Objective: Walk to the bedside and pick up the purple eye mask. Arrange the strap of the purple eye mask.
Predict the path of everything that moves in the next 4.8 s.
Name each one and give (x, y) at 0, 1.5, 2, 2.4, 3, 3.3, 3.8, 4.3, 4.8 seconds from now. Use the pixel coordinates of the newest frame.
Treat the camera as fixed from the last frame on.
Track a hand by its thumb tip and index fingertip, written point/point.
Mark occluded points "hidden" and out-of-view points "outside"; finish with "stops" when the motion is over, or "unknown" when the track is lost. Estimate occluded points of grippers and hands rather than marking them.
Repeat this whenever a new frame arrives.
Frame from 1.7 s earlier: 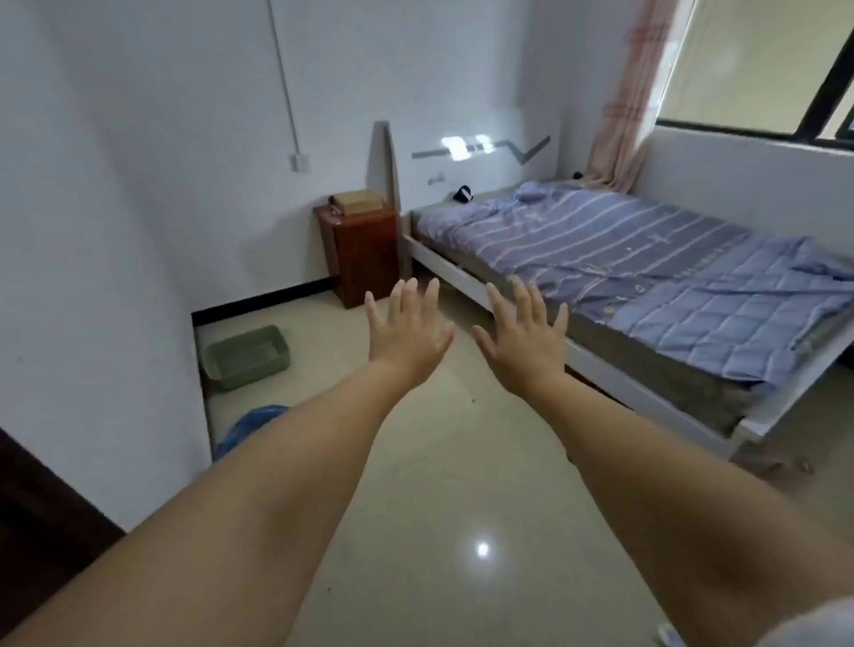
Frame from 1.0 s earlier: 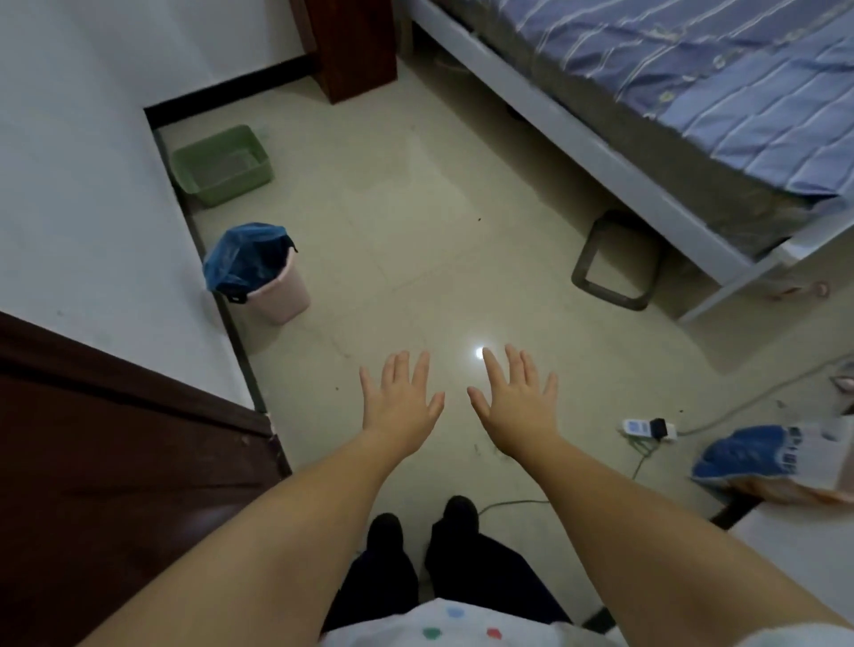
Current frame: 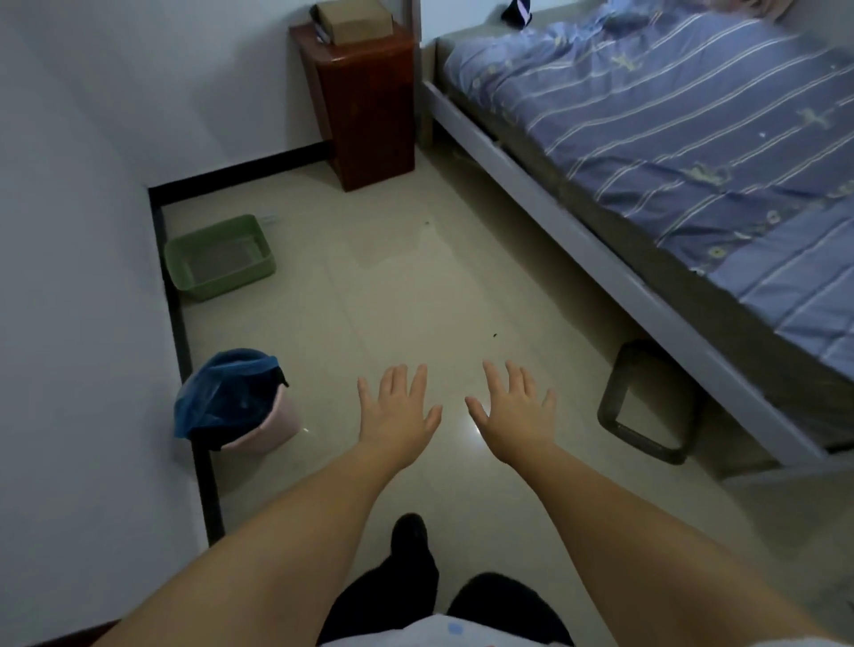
purple eye mask: (523, 12) (523, 12) (523, 12) (523, 12) (520, 5) outside outside outside outside
left hand: (435, 400)/(418, 359) (468, 21)/(465, 12) outside (516, 15)/(511, 23) (517, 12)/(515, 18) outside outside outside outside
right hand: (471, 393)/(489, 358) (491, 23)/(502, 17) outside (512, 40)/(519, 42) (511, 48)/(518, 50) (532, 18)/(530, 29) outside outside outside

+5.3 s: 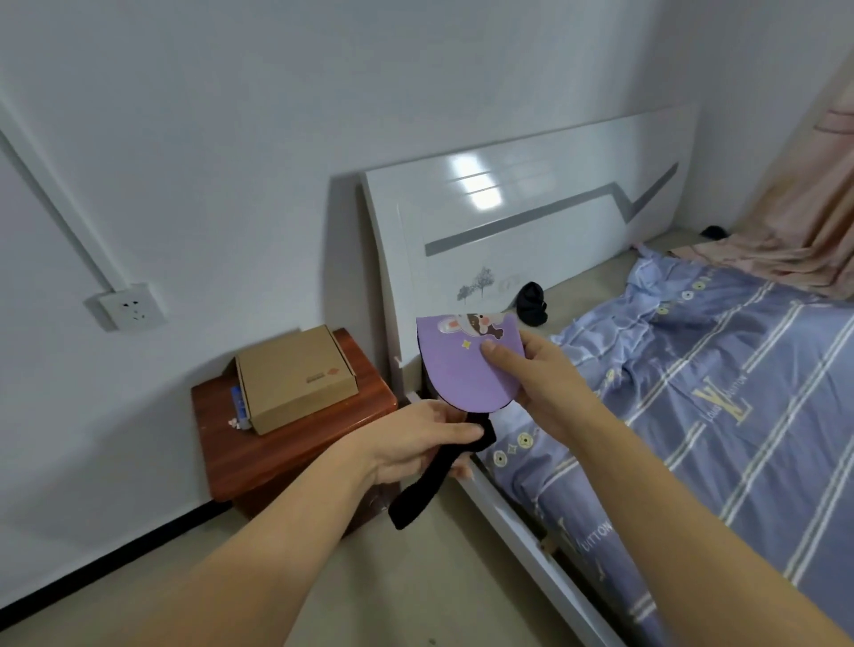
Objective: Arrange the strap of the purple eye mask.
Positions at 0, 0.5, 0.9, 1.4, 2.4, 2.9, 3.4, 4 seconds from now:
purple eye mask: (470, 360) (516, 353) (509, 362) (502, 362) (506, 448) (450, 407) (402, 442) (359, 474)
left hand: (485, 433)/(494, 428) (491, 378)/(502, 421) (430, 394)/(445, 377) (480, 446)/(463, 409) (466, 421)/(504, 413) (420, 401)/(447, 388) (365, 483)/(382, 456) (305, 498)/(296, 490)
right hand: (482, 341)/(472, 332) (522, 336)/(518, 325) (521, 347)/(517, 334) (515, 349)/(514, 341) (428, 401)/(410, 392) (471, 378)/(449, 385) (406, 417)/(406, 433) (367, 458)/(370, 468)

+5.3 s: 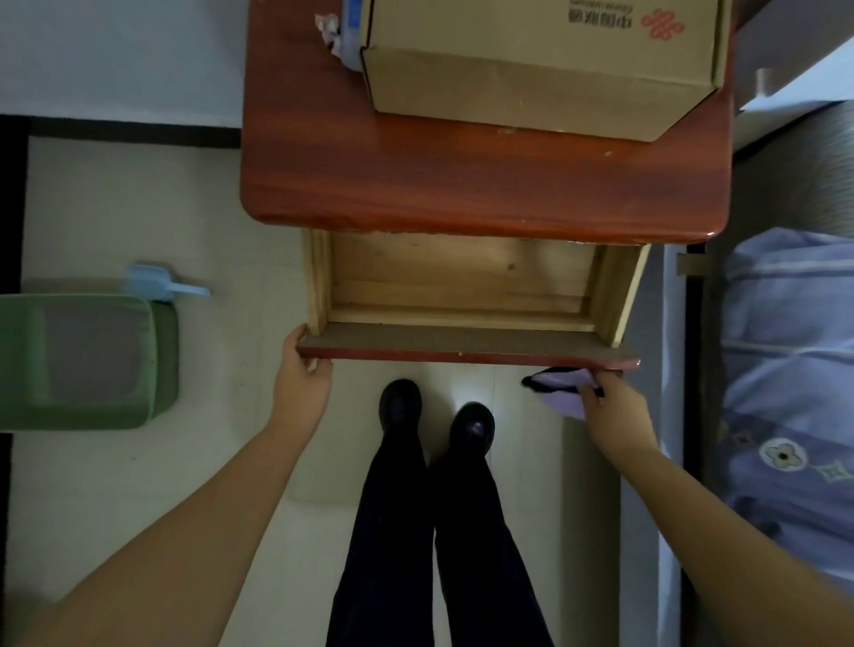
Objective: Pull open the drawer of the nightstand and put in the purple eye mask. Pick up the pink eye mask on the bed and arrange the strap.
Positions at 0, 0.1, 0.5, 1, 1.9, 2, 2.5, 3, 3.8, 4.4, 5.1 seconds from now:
purple eye mask: (564, 391) (523, 411) (410, 288) (397, 278) hidden hidden hidden hidden (395, 273) stops
wooden nightstand drawer: (467, 307) (488, 300) stops
left hand: (327, 353)/(307, 325) (316, 356)/(286, 316) (372, 276)/(367, 269) (378, 300)/(348, 265) outside outside outside outside unknown
right hand: (582, 383)/(578, 382) (542, 389)/(536, 400) (436, 275)/(442, 286) (473, 289)/(483, 267) outside outside outside outside unknown

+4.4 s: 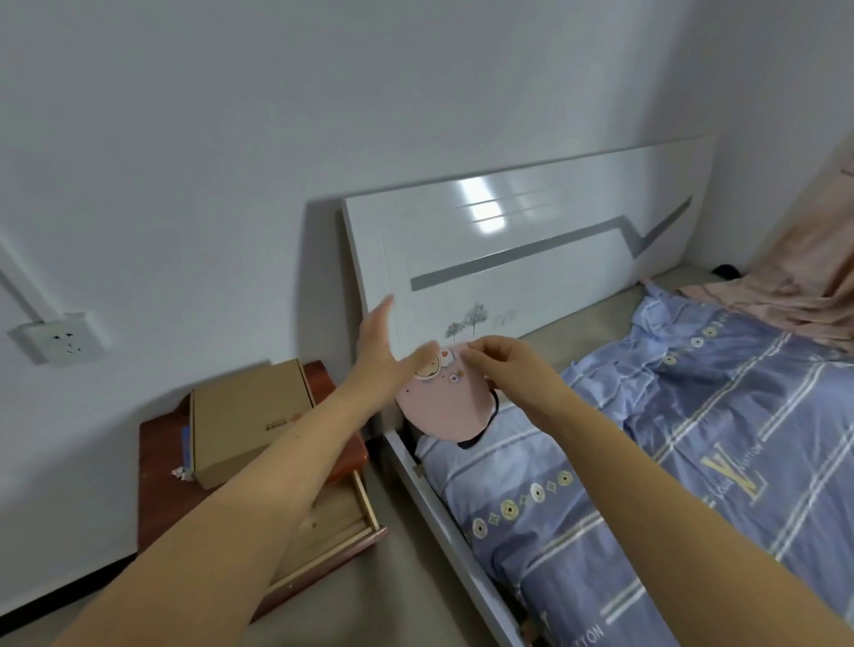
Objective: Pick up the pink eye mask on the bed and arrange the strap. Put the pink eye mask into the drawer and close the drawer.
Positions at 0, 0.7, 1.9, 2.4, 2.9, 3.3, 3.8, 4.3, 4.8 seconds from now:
pink eye mask with black back: (447, 394) (413, 322) (449, 368) (491, 453) (444, 400) (365, 442) (316, 538) (307, 527) (295, 524)
left hand: (437, 344)/(398, 301) (439, 345)/(459, 366) (417, 380)/(449, 349) (468, 426)/(499, 428) (400, 381)/(401, 377) (337, 421)/(330, 401) (299, 563)/(297, 550) (285, 544)/(287, 549) (264, 611)/(280, 607)
right hand: (463, 353)/(457, 368) (438, 308)/(422, 303) (447, 373)/(442, 376) (437, 383)/(425, 392) (437, 368)/(427, 374) (385, 404)/(369, 415) (337, 530)/(328, 530) (321, 520)/(320, 521) (337, 555)/(336, 565)

